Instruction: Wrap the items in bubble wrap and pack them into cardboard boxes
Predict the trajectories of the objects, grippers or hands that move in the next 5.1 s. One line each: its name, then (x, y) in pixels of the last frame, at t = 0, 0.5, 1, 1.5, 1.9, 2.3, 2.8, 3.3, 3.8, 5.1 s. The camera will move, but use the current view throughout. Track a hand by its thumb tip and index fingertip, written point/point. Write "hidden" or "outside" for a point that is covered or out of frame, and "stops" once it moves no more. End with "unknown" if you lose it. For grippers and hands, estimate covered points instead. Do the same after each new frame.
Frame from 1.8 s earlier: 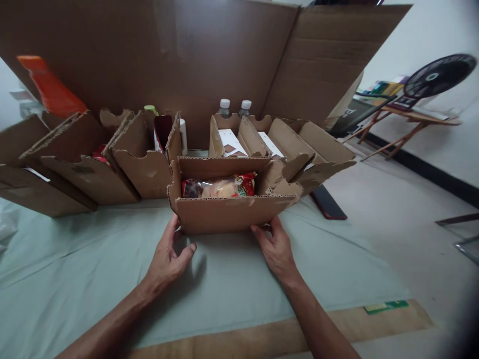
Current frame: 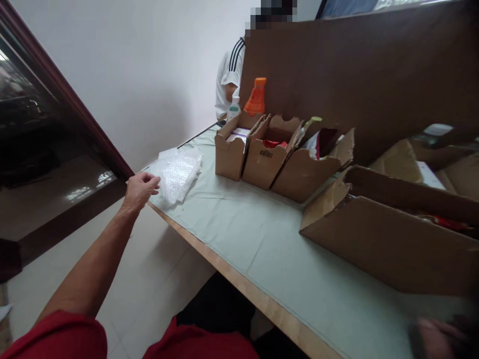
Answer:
bubble wrap sheet: (172, 177) (176, 176) (275, 285) (317, 307) (325, 319) (308, 305) (286, 293) (282, 287) (277, 266) (275, 261)

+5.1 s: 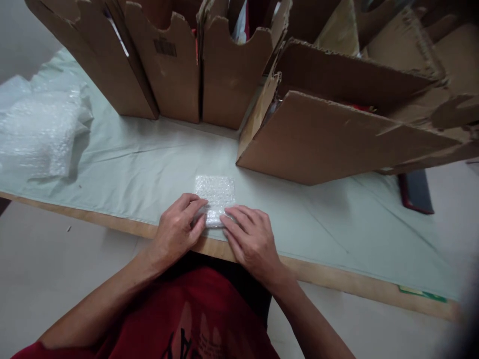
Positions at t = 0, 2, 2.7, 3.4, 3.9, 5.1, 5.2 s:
cardboard box with rice cracker bag: (344, 122) (344, 122) (344, 122) (314, 63) (213, 149) (335, 131) (335, 128)
bubble wrap sheet: (214, 201) outside (372, 146) (330, 167) (281, 191) hidden hidden
left hand: (203, 212)/(210, 204) (293, 146)/(317, 149) (271, 149)/(265, 94) unknown
right hand: (229, 228)/(217, 220) outside outside (363, 179)/(359, 151) unknown

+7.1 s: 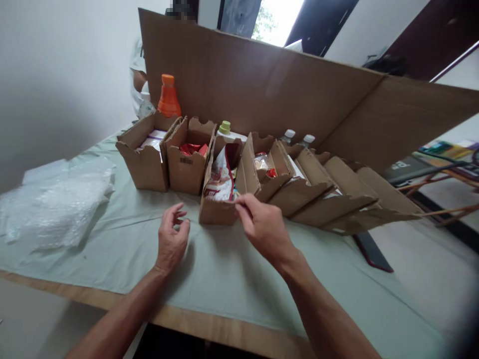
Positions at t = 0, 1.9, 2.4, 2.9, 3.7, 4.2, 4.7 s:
cardboard box with red and white pouch: (226, 184) (284, 218) (277, 209) stops
bubble wrap sheet: hidden hidden (67, 199) (67, 199) (222, 309) (256, 274) (254, 272)
left hand: (187, 218)/(184, 205) (235, 217)/(235, 210) (218, 231)/(212, 206) (99, 261)/(103, 246) outside (188, 275)/(205, 276) (225, 265)/(231, 254)
right hand: (239, 204)/(234, 207) (287, 252)/(298, 237) (290, 262)/(302, 246) unknown

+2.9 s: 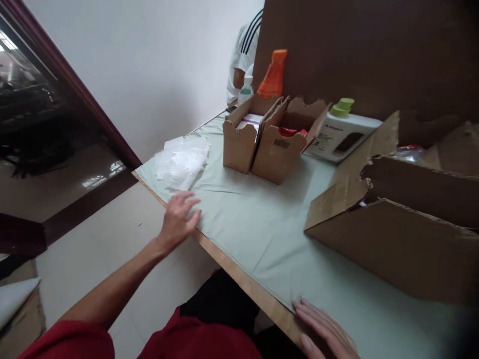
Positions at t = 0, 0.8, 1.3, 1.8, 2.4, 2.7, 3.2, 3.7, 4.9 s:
bubble wrap sheet: (183, 163) (302, 304) (354, 305) (346, 302) (374, 344) (364, 341) (362, 337) (364, 339) (352, 319)
left hand: (199, 211)/(202, 202) (245, 354)/outside (261, 255)/(278, 266) (302, 270)/(312, 263) (302, 290)/(290, 283) (288, 293)/(283, 291) (298, 276)/(291, 276) (297, 293)/(307, 264) (289, 266)/(293, 253)

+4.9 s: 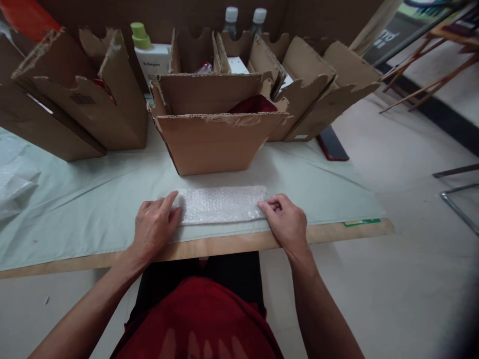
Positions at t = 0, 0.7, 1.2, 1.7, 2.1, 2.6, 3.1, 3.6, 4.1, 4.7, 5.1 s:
bubble wrap sheet: (221, 205) (223, 206) (219, 206) (215, 214) (160, 209) (155, 214) (156, 206) (157, 201) (165, 205) (164, 205) (168, 213)
left hand: (176, 207)/(176, 194) (213, 218)/(215, 198) (180, 204)/(182, 186) (161, 205)/(167, 196) (145, 165)/(147, 143) (152, 259)/(160, 244) (146, 232)/(146, 211) (153, 237)/(156, 229) (146, 232)/(155, 230) (151, 232)/(154, 219) (153, 217)/(157, 211)
right hand: (260, 199)/(268, 207) (241, 213)/(241, 191) (249, 194)/(247, 185) (248, 213)/(245, 192) (172, 238)/(173, 204) (165, 232)/(166, 236) (165, 220)/(168, 197) (174, 215)/(170, 198) (173, 225)/(164, 224) (174, 222)/(165, 221) (172, 222)/(169, 215)

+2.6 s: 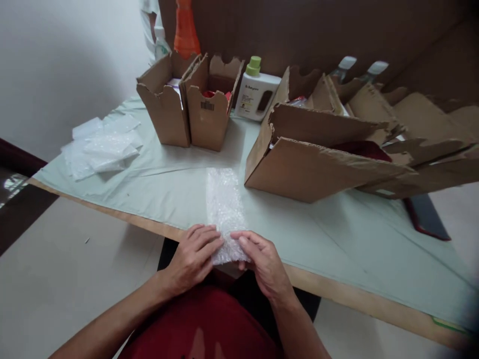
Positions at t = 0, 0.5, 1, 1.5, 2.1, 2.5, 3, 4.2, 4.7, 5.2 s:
bubble wrap sheet: (226, 214) (225, 206) (225, 203) (232, 209) (232, 209) (231, 217) (237, 221) (269, 251) (299, 254) (313, 215)
left hand: (211, 252)/(225, 243) (211, 226)/(214, 208) (214, 233)/(219, 228) (212, 227)/(217, 227) (217, 228)/(222, 218) (217, 215)/(220, 210) (225, 219)/(230, 219) (255, 253)/(264, 245) (272, 250)/(277, 250) (293, 163)/(306, 164)
right hand: (239, 235)/(229, 238) (232, 223)/(234, 203) (234, 221)/(234, 204) (234, 230)/(224, 225) (236, 227)/(226, 223) (234, 227)/(231, 219) (246, 230)/(238, 220) (268, 254)/(266, 241) (328, 258)/(327, 255) unknown

